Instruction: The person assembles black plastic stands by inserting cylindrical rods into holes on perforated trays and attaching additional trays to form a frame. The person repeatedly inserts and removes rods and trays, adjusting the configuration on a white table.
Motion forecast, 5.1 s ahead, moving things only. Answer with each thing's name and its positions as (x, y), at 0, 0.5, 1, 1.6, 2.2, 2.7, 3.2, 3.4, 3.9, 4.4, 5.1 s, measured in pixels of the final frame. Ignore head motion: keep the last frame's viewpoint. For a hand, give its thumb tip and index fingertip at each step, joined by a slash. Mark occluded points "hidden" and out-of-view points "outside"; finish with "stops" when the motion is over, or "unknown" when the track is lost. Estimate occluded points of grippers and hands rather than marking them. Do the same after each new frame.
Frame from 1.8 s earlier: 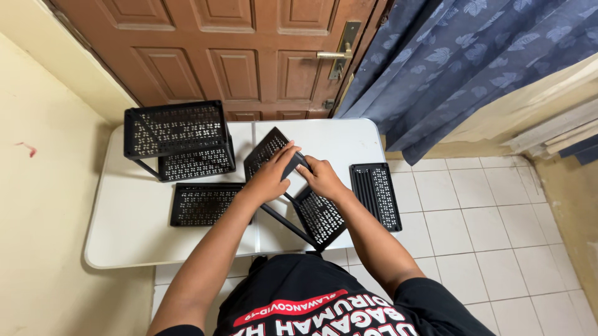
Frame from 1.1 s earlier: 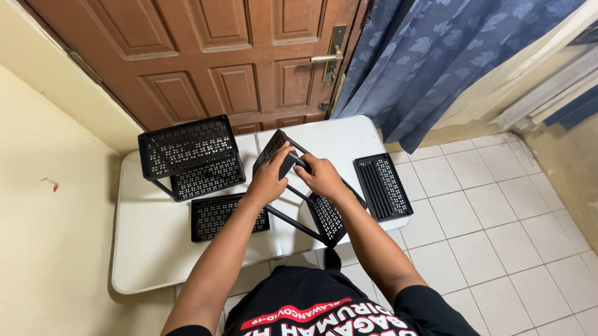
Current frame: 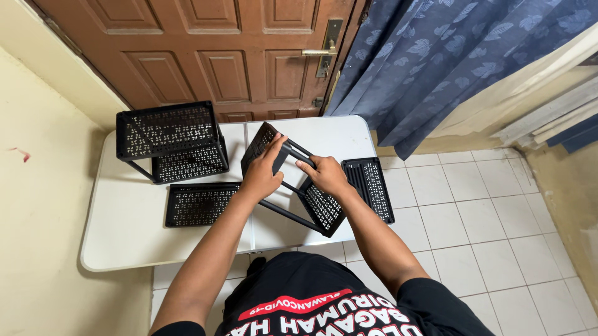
black two-tier perforated stand: (295, 179) (296, 172) (291, 167) (291, 163) (296, 147) (300, 144) (293, 147) (296, 147) (303, 142) (306, 140) (298, 146)
left hand: (278, 172)/(284, 135) (285, 164)/(278, 142) (240, 148)/(224, 142) (236, 160)/(240, 160) (270, 172)/(269, 167) (297, 174)/(295, 171) (287, 168)/(281, 171) (274, 148)/(261, 131) (295, 135)/(287, 146) (306, 135)/(295, 142) (311, 136)/(298, 143)
right hand: (297, 163)/(308, 172) (317, 155)/(325, 167) (331, 153)/(343, 168) (337, 147)/(332, 140) (324, 180)/(321, 177) (321, 151)/(311, 150) (331, 150)/(316, 149) (332, 149)/(318, 149) (340, 152)/(326, 152) (340, 158)/(338, 161) (315, 163)/(310, 127)

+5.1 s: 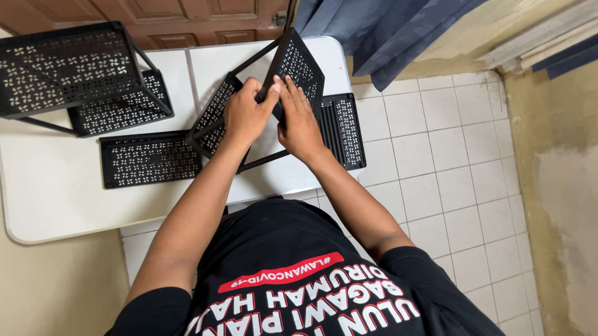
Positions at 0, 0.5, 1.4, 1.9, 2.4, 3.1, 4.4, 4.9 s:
black two-tier perforated stand: (262, 101) (270, 113) (256, 122) (235, 122) (196, 124) (263, 136) (302, 91) (264, 93)
left hand: (278, 88)/(262, 97) (284, 105)/(279, 99) (284, 109)/(283, 97) (264, 116)/(244, 119) (230, 119)/(215, 122) (228, 132)/(222, 122) (249, 101)/(256, 109) (251, 122)/(239, 99)
right hand: (285, 122)/(276, 77) (301, 125)/(295, 78) (299, 131)/(299, 82) (282, 136)/(283, 87) (262, 137)/(251, 84) (315, 146)/(323, 103) (345, 142)/(376, 120) (306, 162)/(303, 146)

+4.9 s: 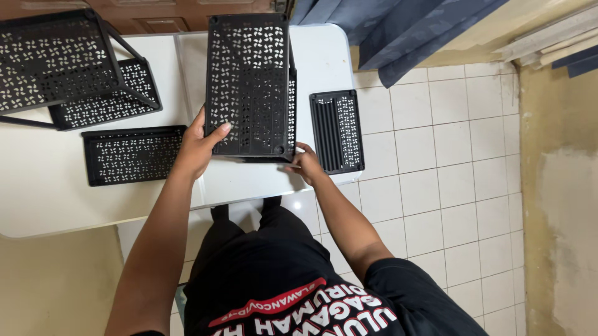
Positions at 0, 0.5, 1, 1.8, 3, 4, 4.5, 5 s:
black two-tier perforated stand: (250, 89) (264, 93) (248, 97) (249, 97) (259, 94) (272, 87) stops
left hand: (230, 126)/(218, 98) (230, 119)/(221, 88) (209, 96)/(219, 69) (217, 89)/(197, 62) (152, 179)/(144, 165) (121, 160)/(122, 150) (103, 161)/(102, 151) (100, 158)/(101, 148)
right hand: (295, 163)/(295, 144) (272, 155)/(275, 152) (309, 80)/(318, 68) (305, 84)/(314, 86) (320, 101)/(318, 101) (192, 145)/(194, 136) (182, 128)/(175, 119) (181, 131)/(176, 115)

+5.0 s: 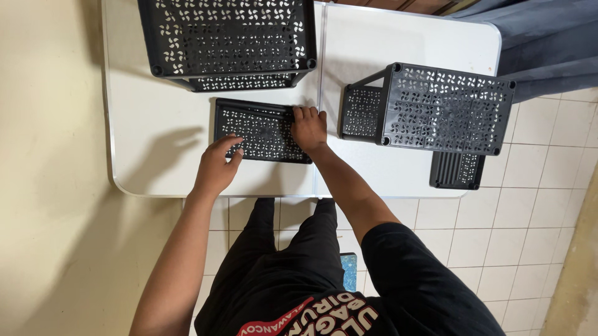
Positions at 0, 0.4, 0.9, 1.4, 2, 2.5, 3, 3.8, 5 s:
black cylindrical rod: (260, 110) (260, 108) (257, 105) (263, 110) (277, 133) (311, 144) (335, 151) (350, 157) (353, 156)
black cylindrical rod: (260, 105) (262, 104) (258, 101) (268, 104) (282, 126) (317, 137) (339, 141) (356, 147) (359, 148)
left hand: (241, 150)/(241, 137) (240, 149)/(240, 136) (241, 148)/(243, 136) (240, 140)/(241, 128) (279, 141)/(278, 126) (310, 148)/(310, 133) (332, 153)/(333, 140) (347, 158)/(348, 147) (349, 159)/(350, 147)
right hand: (297, 124)/(296, 107) (297, 127)/(299, 114) (292, 124)/(296, 109) (297, 127)/(302, 116) (309, 161)/(309, 157) (332, 174)/(331, 171) (348, 180)/(346, 176) (360, 184)/(358, 182) (364, 184)/(359, 184)

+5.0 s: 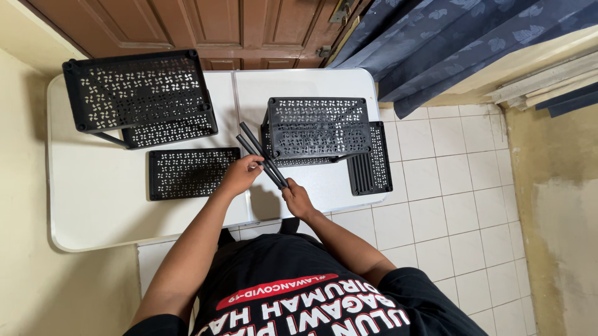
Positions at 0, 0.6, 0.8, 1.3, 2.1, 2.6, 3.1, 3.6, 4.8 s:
black two-tier perforated stand: (316, 131) (316, 131) (316, 131) (316, 131) (316, 131) (316, 131) (316, 131) (316, 131) (302, 117)
black cylindrical rod: (261, 162) (257, 157) (256, 155) (250, 155) (189, 141) (188, 145) (182, 151) (192, 154) (200, 177)
black cylindrical rod: (264, 156) (260, 151) (260, 149) (259, 151) (269, 146) (265, 147) (281, 160) (277, 159) (351, 112)
left hand: (262, 168)/(262, 160) (259, 160)/(256, 150) (256, 151)/(245, 141) (246, 140)/(242, 137) (173, 133)/(170, 133) (175, 137)/(174, 136) (175, 142)/(171, 140) (187, 144)/(185, 141) (207, 157)/(209, 158)
right hand: (285, 188)/(282, 190) (283, 185)/(281, 187) (282, 184)/(280, 188) (282, 182)/(283, 186) (290, 178)/(287, 170) (282, 180)/(274, 176) (292, 190)/(288, 194) (286, 191)/(283, 189) (342, 133)/(356, 131)

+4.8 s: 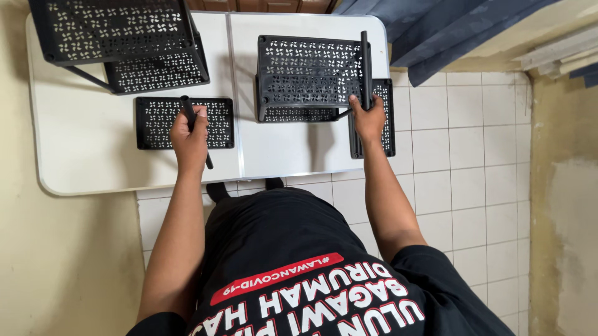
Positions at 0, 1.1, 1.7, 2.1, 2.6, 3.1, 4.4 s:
black two-tier perforated stand: (311, 77) (303, 63) (303, 63) (303, 63) (303, 63) (303, 63) (296, 36)
black cylindrical rod: (196, 132) (163, 154) (232, 143) (261, 133) (240, 120) (203, 118) (155, 91)
black cylindrical rod: (365, 73) (327, 73) (263, 127) (279, 133) (306, 122) (357, 100) (326, 47)
left hand: (204, 111)/(206, 111) (161, 146)/(145, 135) (233, 136)/(222, 135) (259, 124)/(255, 124) (235, 105)/(238, 103) (207, 99)/(212, 100) (144, 62)/(140, 66)
right hand: (352, 97)/(369, 96) (327, 111)/(327, 110) (277, 155)/(279, 147) (292, 156)/(294, 151) (312, 145)/(312, 142) (334, 120)/(340, 116) (306, 62)/(308, 71)

